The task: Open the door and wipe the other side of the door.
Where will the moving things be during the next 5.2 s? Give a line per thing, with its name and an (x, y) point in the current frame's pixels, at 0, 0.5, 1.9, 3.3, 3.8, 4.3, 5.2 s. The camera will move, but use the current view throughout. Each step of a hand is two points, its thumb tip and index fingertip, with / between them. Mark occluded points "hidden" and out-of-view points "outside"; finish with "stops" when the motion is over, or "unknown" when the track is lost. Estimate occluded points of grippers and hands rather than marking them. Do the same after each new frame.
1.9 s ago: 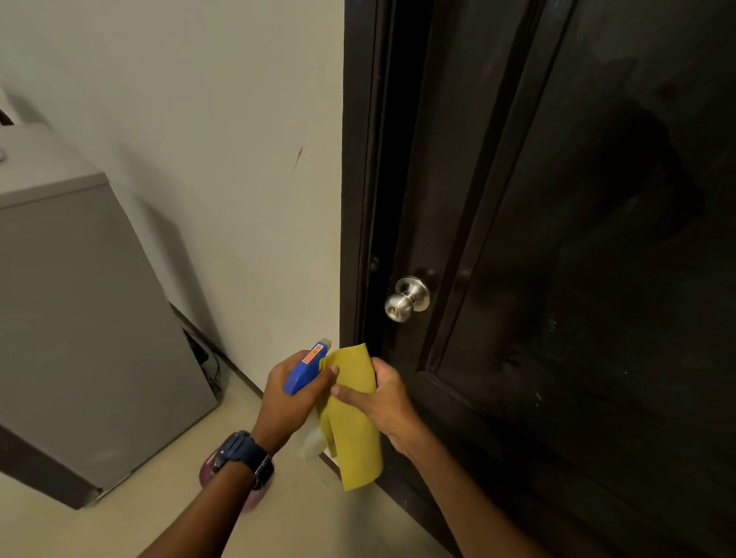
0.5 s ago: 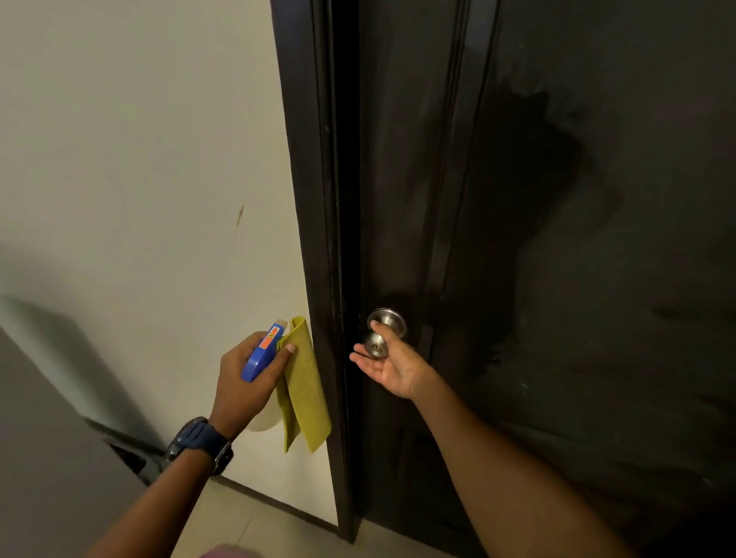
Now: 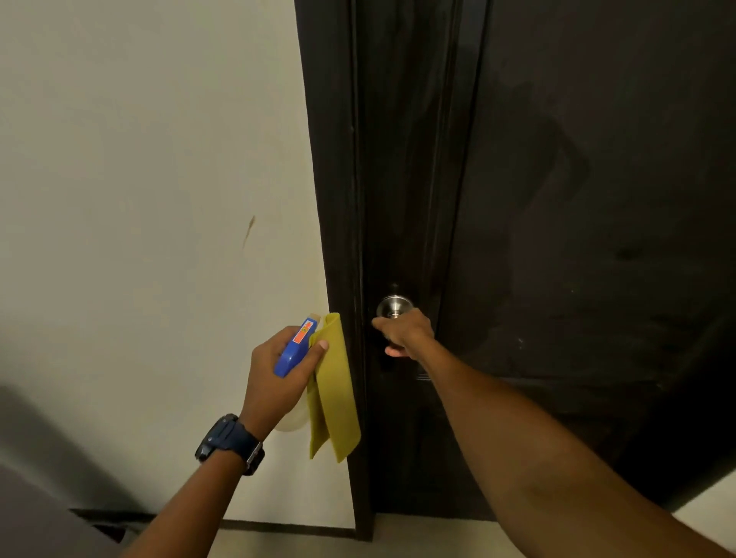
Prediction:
spray bottle with blue nozzle: (296, 370) (349, 359) (502, 212) hidden hidden (537, 159) (455, 162)
yellow cleaning cloth: (333, 388) (386, 385) (522, 232) hidden (545, 172) (531, 173) (439, 170)
dark wooden door with silver knob: (529, 253) (548, 225) (620, 171) (727, 181) outside stops
left hand: (321, 340)/(314, 336) (383, 335)/(371, 333) (526, 204)/(516, 207) unknown
right hand: (371, 320)/(395, 318) (428, 352)/(448, 327) (627, 221)/(664, 160) (599, 197)/(640, 176) (537, 169)/(571, 161) (548, 177)/(555, 170) (441, 161)/(445, 158)

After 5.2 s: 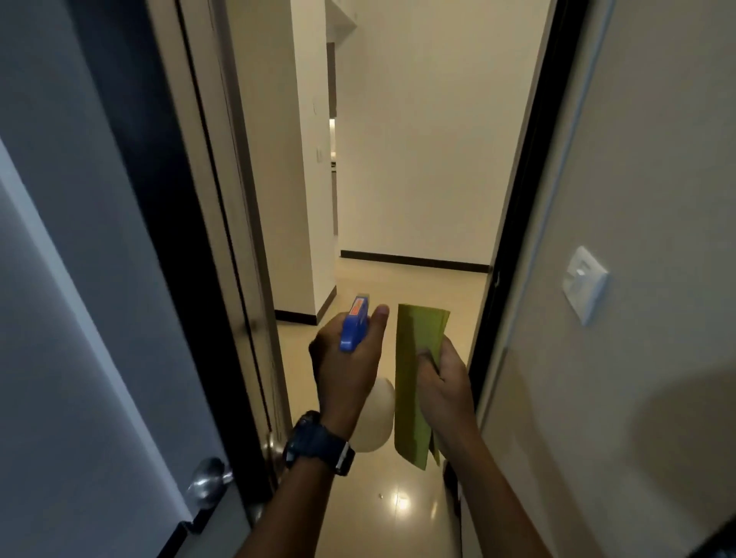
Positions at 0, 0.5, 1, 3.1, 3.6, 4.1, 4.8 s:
spray bottle with blue nozzle: (366, 385) (346, 538) (78, 503) hidden (395, 179) (422, 139) (453, 44)
yellow cleaning cloth: (416, 380) (428, 448) (268, 403) hidden (488, 174) (486, 176) (503, 111)
dark wooden door with silver knob: (190, 253) (190, 253) (222, 200) hidden (394, 81) (386, 15) (386, 15)
left hand: (380, 307)/(373, 328) (392, 413)/(376, 414) (144, 400)/(121, 441) unknown
right hand: (422, 342)/(414, 333) (443, 394)/(419, 377) (296, 368)/(295, 302) unknown

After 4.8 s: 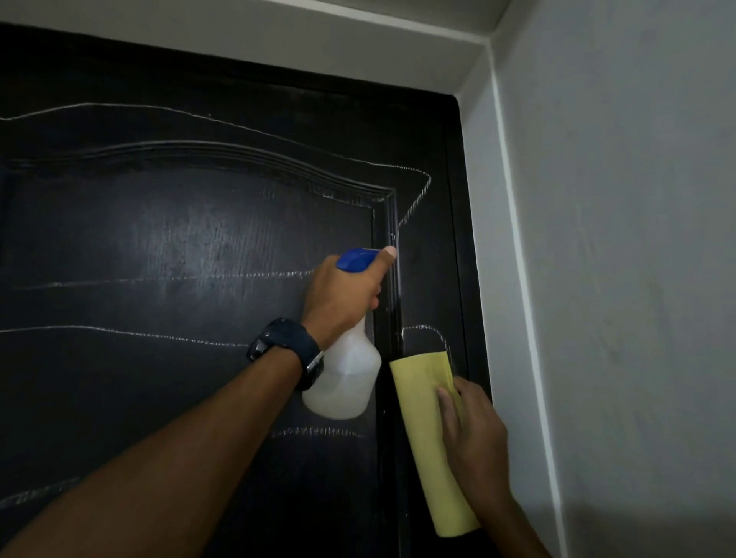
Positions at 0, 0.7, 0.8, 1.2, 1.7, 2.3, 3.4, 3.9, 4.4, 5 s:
spray bottle with blue nozzle: (345, 357) (342, 249) (333, 241) (300, 256) (278, 256) (269, 235) (266, 213) (236, 199) (178, 191) (97, 195)
yellow cleaning cloth: (435, 443) (431, 365) (428, 329) (427, 252) (421, 154) (419, 125) (361, 163) (345, 141) (314, 133) (209, 121)
left hand: (389, 247)/(382, 281) (375, 118)/(371, 157) (364, 103)/(362, 144) (331, 125)/(335, 167) (313, 144)/(317, 183) (313, 123)/(312, 159) (305, 98)/(304, 143) (275, 80)/(270, 136) (216, 68)/(212, 119) (135, 69)/(137, 125)
right hand: (445, 392)/(444, 380) (440, 315)/(437, 307) (433, 279)/(436, 266) (416, 238)/(431, 231) (398, 153)/(429, 143) (386, 118)/(431, 121) (348, 171)/(353, 145) (330, 143)/(338, 121) (284, 129)/(307, 108) (193, 132)/(201, 95)

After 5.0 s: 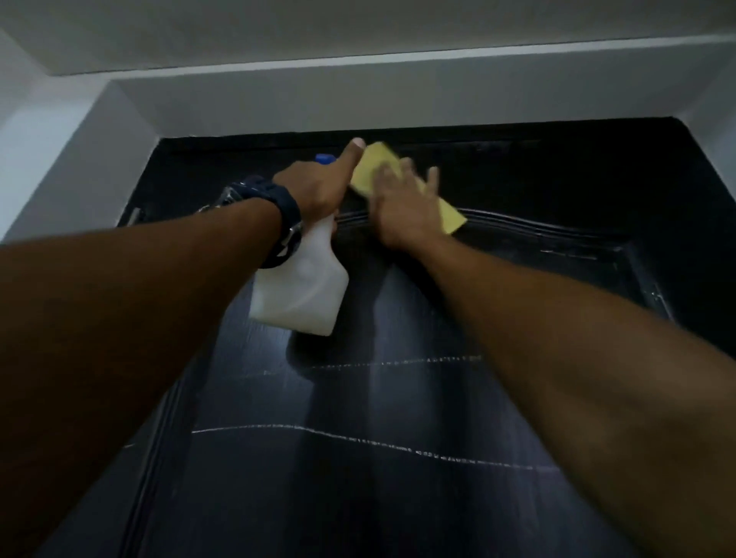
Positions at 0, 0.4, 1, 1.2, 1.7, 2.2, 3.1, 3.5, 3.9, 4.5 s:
spray bottle with blue nozzle: (304, 270) (252, 264) (159, 229) (112, 225) (72, 253) (63, 266) outside outside outside outside
yellow cleaning cloth: (397, 186) (458, 163) (251, 194) (207, 195) (187, 223) (155, 279) (142, 318) (146, 336) (118, 344) (133, 347)
left hand: (363, 134)/(342, 196) (306, 141)/(297, 196) (180, 90)/(197, 163) (135, 88)/(155, 156) (103, 114)/(112, 185) (94, 133)/(123, 198) outside/(34, 317) outside outside outside
right hand: (383, 199)/(389, 163) (437, 169)/(460, 143) (212, 209)/(235, 187) (193, 220)/(206, 185) (155, 258)/(167, 214) (107, 306)/(127, 252) (125, 358)/(135, 306) (117, 378)/(132, 323) (96, 367)/(117, 312) (122, 373)/(148, 328)

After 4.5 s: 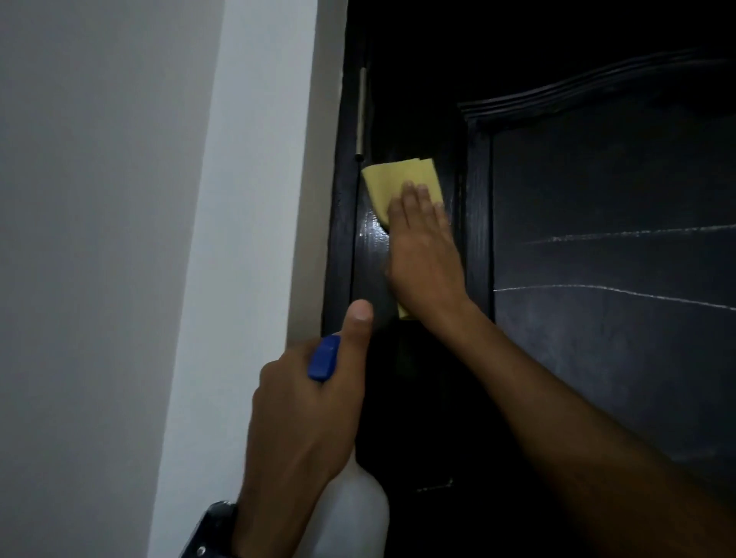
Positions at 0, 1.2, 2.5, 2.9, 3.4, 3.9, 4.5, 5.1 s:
spray bottle with blue nozzle: (345, 495) outside (632, 238) (532, 252) (402, 258) (397, 271) (505, 283) outside
yellow cleaning cloth: (405, 219) outside outside outside (443, 181) (460, 150) outside outside
left hand: (354, 316)/(353, 383) outside outside/(662, 138) (621, 54)/(552, 159) (455, 36)/(445, 158) (459, 57)/(428, 170) (575, 79)/(533, 199) outside
right hand: (406, 242)/(409, 202) outside outside outside (406, 210)/(403, 162) (435, 169)/(427, 121) outside outside

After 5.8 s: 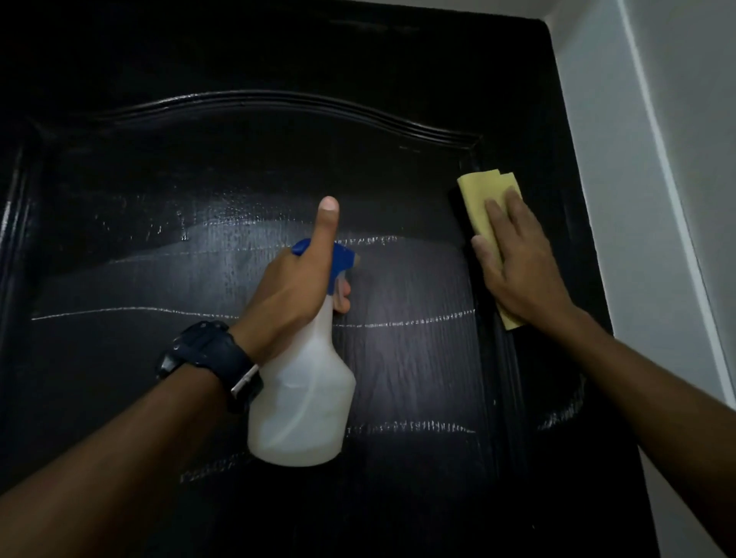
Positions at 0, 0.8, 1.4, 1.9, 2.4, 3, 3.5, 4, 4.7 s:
spray bottle with blue nozzle: (305, 374) (290, 372) (298, 372) (304, 344) (249, 358) (178, 346) (103, 349) (117, 389) outside
yellow cleaning cloth: (495, 236) (489, 248) (440, 273) (446, 274) (440, 272) (391, 266) (351, 269) (345, 269) (161, 272)
left hand: (330, 200)/(358, 286) (315, 181)/(339, 285) (329, 184)/(350, 283) (327, 167)/(343, 265) (256, 176)/(295, 260) (182, 169)/(223, 257) (116, 149)/(169, 256) (91, 213)/(169, 292) outside
right hand: (477, 238)/(488, 205) (454, 203)/(497, 166) (403, 249)/(413, 200) (390, 258)/(418, 210) (380, 257)/(412, 208) (323, 246)/(360, 201) (275, 254)/(309, 206) (274, 255)/(308, 205) (64, 265)/(111, 210)

